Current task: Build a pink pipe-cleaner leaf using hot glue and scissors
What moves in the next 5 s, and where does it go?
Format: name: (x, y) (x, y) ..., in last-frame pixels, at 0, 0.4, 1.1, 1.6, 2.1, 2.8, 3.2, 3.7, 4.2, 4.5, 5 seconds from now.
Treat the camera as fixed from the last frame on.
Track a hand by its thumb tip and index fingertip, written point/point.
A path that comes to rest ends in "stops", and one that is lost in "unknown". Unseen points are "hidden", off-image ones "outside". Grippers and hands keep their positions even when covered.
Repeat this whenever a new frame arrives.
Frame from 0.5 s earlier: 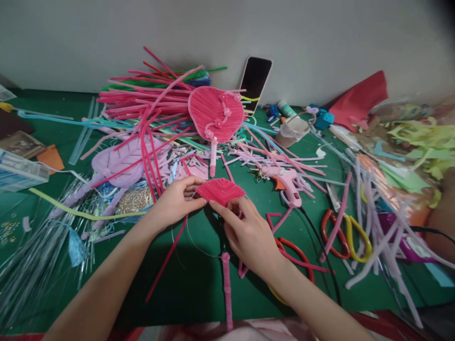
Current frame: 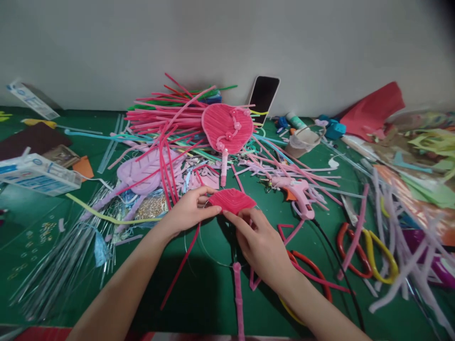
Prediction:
left hand: (223, 210)/(222, 197) (223, 207)/(221, 198) (229, 208)/(221, 195) (229, 207)/(221, 196) (230, 208)/(221, 198) (237, 210)/(224, 197) (238, 211)/(226, 198) (239, 212)/(228, 198) (237, 214)/(227, 199) (238, 216)/(228, 200) (243, 217)/(232, 195)
right hand: (241, 226)/(225, 212) (246, 229)/(228, 213) (247, 230)/(230, 218) (250, 231)/(233, 220) (249, 230)/(232, 220) (251, 229)/(233, 219) (251, 226)/(236, 217) (248, 226)/(237, 219) (245, 217)/(244, 218) (246, 214)/(245, 214) (251, 214)/(255, 192)

